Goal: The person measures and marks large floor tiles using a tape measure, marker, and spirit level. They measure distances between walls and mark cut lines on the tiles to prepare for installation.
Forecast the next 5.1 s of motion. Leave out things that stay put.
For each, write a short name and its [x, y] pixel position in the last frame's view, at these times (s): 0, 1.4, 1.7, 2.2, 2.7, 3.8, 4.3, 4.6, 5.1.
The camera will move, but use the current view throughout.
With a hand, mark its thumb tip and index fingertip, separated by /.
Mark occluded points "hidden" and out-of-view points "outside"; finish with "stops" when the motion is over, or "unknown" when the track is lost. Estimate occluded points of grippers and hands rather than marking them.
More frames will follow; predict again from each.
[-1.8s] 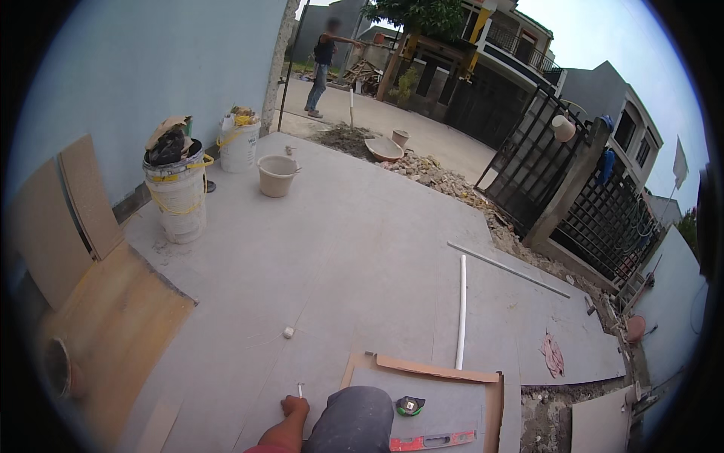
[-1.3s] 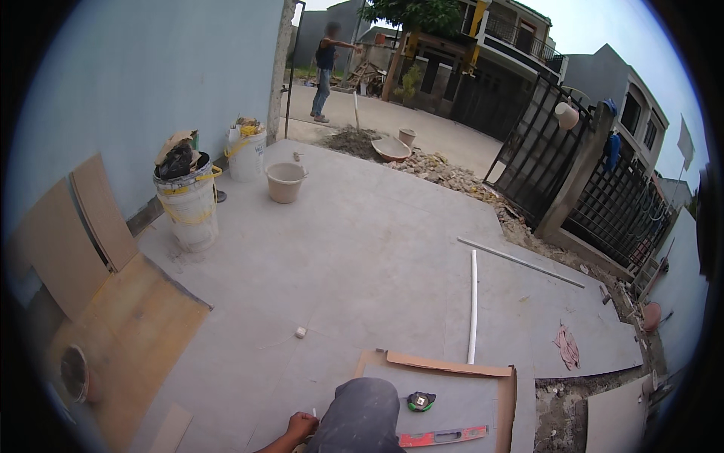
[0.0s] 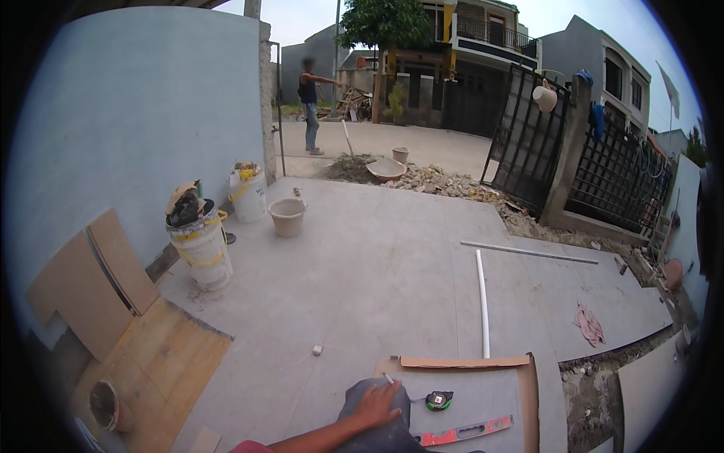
white cigarette: [388, 378] outside outside stops
left hand: [398, 410]/[397, 381] outside [408, 437]/[418, 404] [359, 424]/[360, 405] outside [241, 358]/[233, 371] [296, 243]/[293, 250] [317, 204]/[311, 219] [350, 219]/[337, 229]
right hand: outside outside outside outside outside [409, 387]/[415, 402] [435, 321]/[439, 334] [428, 254]/[427, 259] [446, 320]/[442, 327]

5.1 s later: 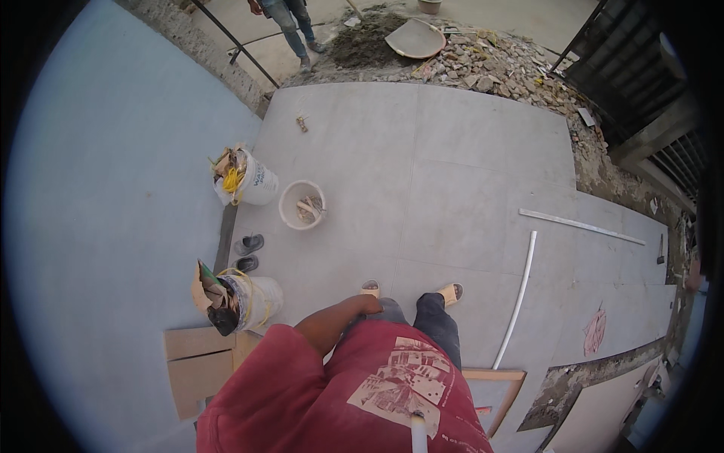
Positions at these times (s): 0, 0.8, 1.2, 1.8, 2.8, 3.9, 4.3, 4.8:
left hand: [384, 314]/[372, 310] [452, 240]/[448, 239] [561, 203]/[557, 201] [619, 269]/[609, 264] unknown
right hand: [455, 410]/[452, 410] [511, 361]/[506, 361] [516, 349]/[514, 346] [608, 359]/[605, 359] [625, 353]/[623, 351] [658, 362]/[656, 361] [674, 352]/[672, 352] [668, 355]/[667, 354]

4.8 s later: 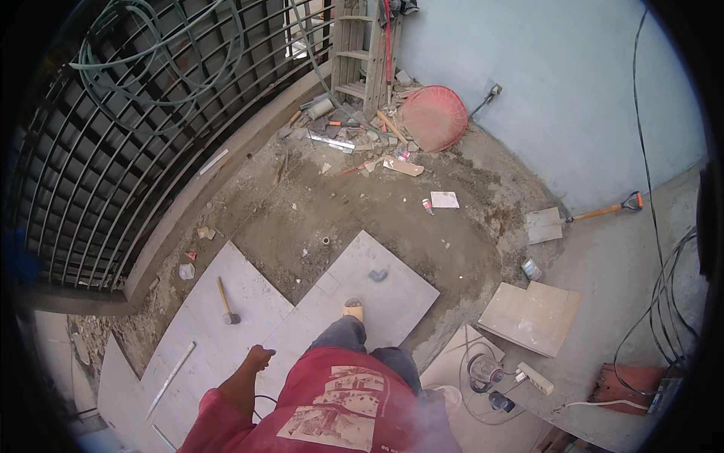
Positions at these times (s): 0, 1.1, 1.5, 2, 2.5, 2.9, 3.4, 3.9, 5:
white cigarette: hidden hidden [258, 189] [262, 183] [280, 160] [275, 180] [266, 222] [247, 253] [282, 267]
metal trowel with wooden handle: [290, 123] [290, 123] [290, 123] [290, 123] [290, 123] [290, 123] [290, 123] [244, 128] [271, 230]
left hand: [251, 356]/[245, 362] [300, 292]/[299, 301] [277, 189]/[260, 190] [278, 177]/[262, 180] [291, 149]/[278, 159] [288, 170]/[273, 180] [272, 208]/[265, 226] [253, 241]/[245, 258] [280, 261]/[283, 274]
right hand: [399, 389]/[395, 388] [393, 208]/[394, 211] [337, 169]/[345, 170] [294, 143]/[304, 137] [298, 131]/[302, 124] [291, 137]/[296, 124] [263, 139]/[269, 137] [257, 112]/[253, 111] [276, 225]/[274, 226]

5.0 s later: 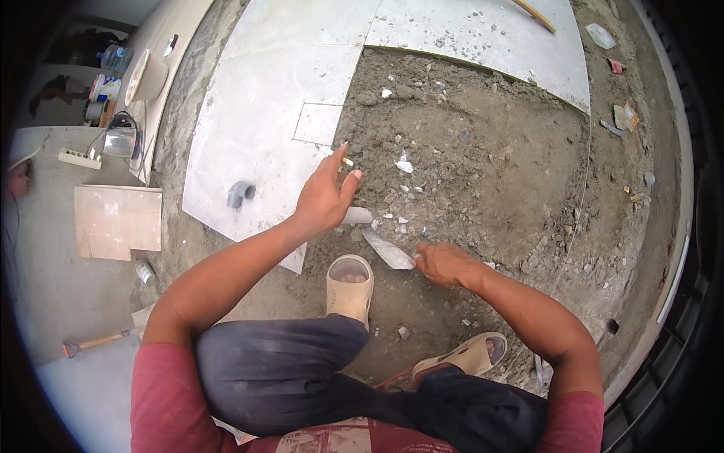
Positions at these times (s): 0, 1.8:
metal trowel with wooden handle: [394, 255] [457, 262]
left hand: [356, 175]/[341, 148] [339, 177]/[327, 157]
right hand: [417, 263]/[425, 258] [488, 262]/[499, 259]

